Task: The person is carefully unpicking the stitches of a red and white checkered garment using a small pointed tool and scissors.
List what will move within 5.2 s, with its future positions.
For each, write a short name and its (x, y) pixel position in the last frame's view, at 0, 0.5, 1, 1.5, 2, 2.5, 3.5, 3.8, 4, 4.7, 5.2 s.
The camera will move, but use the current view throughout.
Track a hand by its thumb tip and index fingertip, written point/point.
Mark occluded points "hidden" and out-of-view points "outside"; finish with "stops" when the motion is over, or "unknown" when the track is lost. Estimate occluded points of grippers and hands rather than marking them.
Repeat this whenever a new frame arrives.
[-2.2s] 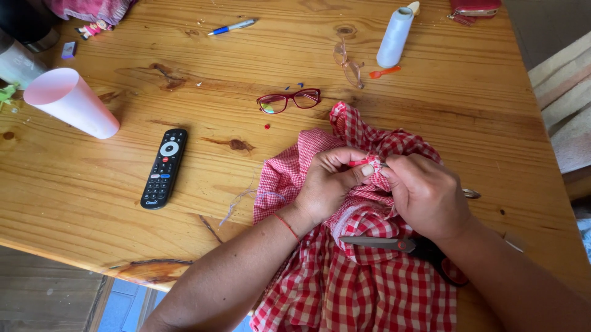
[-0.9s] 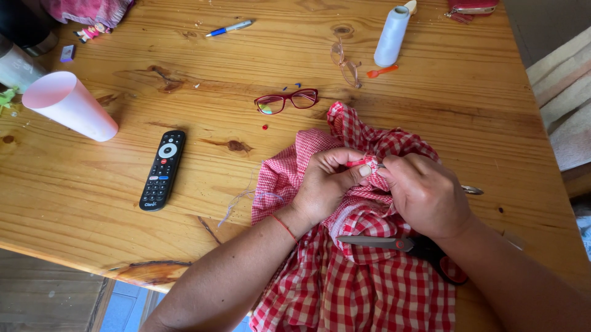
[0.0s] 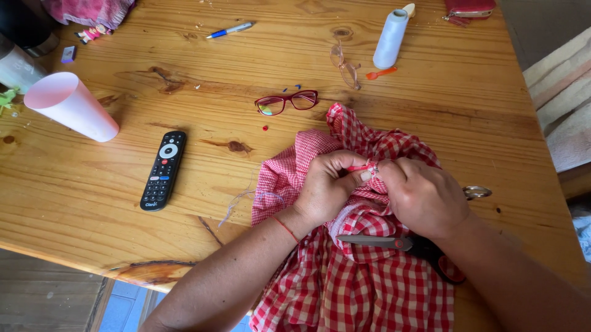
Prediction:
right hand: (392, 171)/(390, 172) (385, 169)/(381, 173) (388, 167)/(378, 167) (385, 169)/(381, 169) (384, 169)/(381, 168) (385, 171)/(385, 176) (382, 169)/(387, 170) (383, 170)/(389, 171) (381, 170)/(386, 170) stops

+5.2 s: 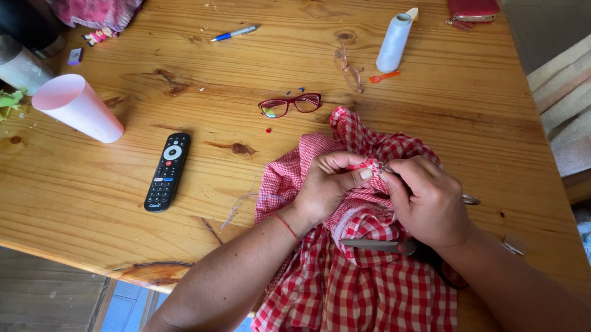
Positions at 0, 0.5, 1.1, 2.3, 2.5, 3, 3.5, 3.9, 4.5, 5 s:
small silver metal scissors: (429, 184) (430, 184) (430, 185) (424, 170) (423, 172) (421, 170) (419, 168) (423, 157) (441, 184) (441, 185)
left hand: (377, 172)/(376, 165) (377, 173)/(377, 165) (379, 173)/(379, 166) (390, 176)/(387, 167) (387, 173)/(384, 164) (390, 173)/(387, 166) (384, 175)/(384, 171) (380, 172)/(378, 168) stops
right hand: (385, 171)/(387, 169) (385, 171)/(388, 170) (386, 171)/(384, 164) (394, 172)/(397, 154) (389, 166)/(388, 157) (391, 166)/(388, 163) (394, 173)/(390, 166) (411, 159)/(409, 123) (392, 169)/(391, 169) (390, 169)/(392, 169)

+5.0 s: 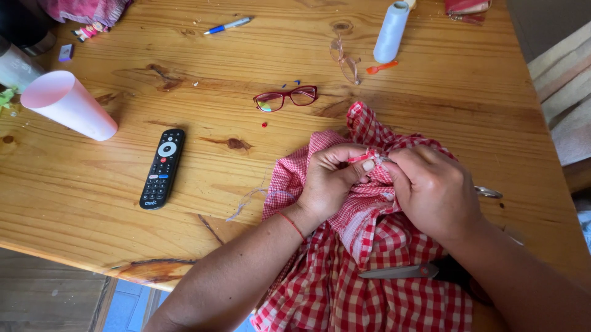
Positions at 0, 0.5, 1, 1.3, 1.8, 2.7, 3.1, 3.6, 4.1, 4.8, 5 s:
small silver metal scissors: (439, 176) (428, 174) (427, 174) (428, 174) (430, 174) (428, 173) (435, 175) (436, 174) (431, 174) (431, 174) (436, 172)

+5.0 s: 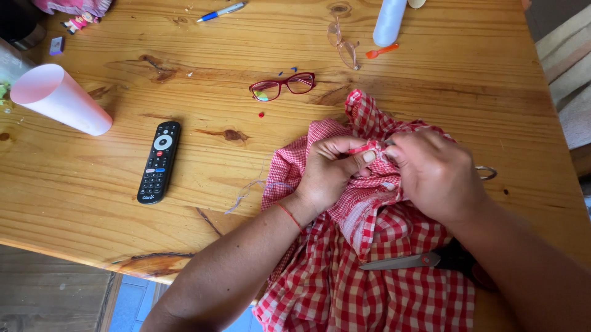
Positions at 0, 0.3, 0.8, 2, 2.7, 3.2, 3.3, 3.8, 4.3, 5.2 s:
small silver metal scissors: (438, 160) (440, 165) (440, 166) (441, 167) (433, 165) (432, 163) (432, 164) (428, 164) (423, 160) (424, 148)
right hand: (391, 146)/(388, 142) (384, 151)/(394, 155) (385, 151)/(396, 158) (384, 152)/(399, 159) (383, 149)/(389, 150) (383, 150)/(384, 147) (381, 152)/(382, 150) (384, 151)/(386, 158) (386, 150)/(386, 163) (388, 144)/(388, 135)

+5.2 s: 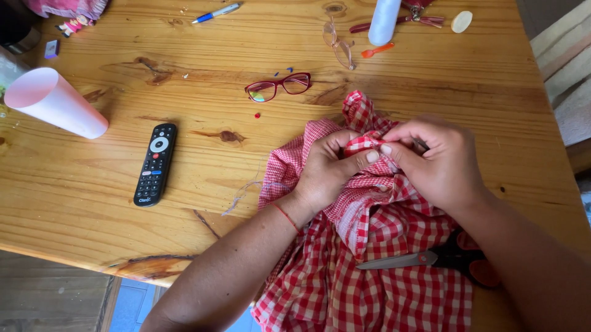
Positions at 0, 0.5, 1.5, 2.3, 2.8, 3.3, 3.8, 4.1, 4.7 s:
small silver metal scissors: (420, 148) (418, 148) (424, 161) (424, 154) (424, 154) (424, 154) (424, 154) (424, 154) hidden
large scissors with black and red handles: (428, 258) (428, 258) (428, 258) (428, 258) (432, 250) (495, 185) (475, 166) stops
left hand: (383, 154)/(376, 145) (375, 154)/(374, 148) (382, 158)/(379, 153) (370, 151)/(368, 152) stops
right hand: (384, 143)/(384, 135) (385, 146)/(384, 143) (377, 150)/(377, 138) (396, 279)/(406, 277) (411, 275)/(380, 256) (449, 181)/(430, 152) (394, 147)/(404, 157) (397, 147)/(407, 152) (387, 149)/(403, 146)

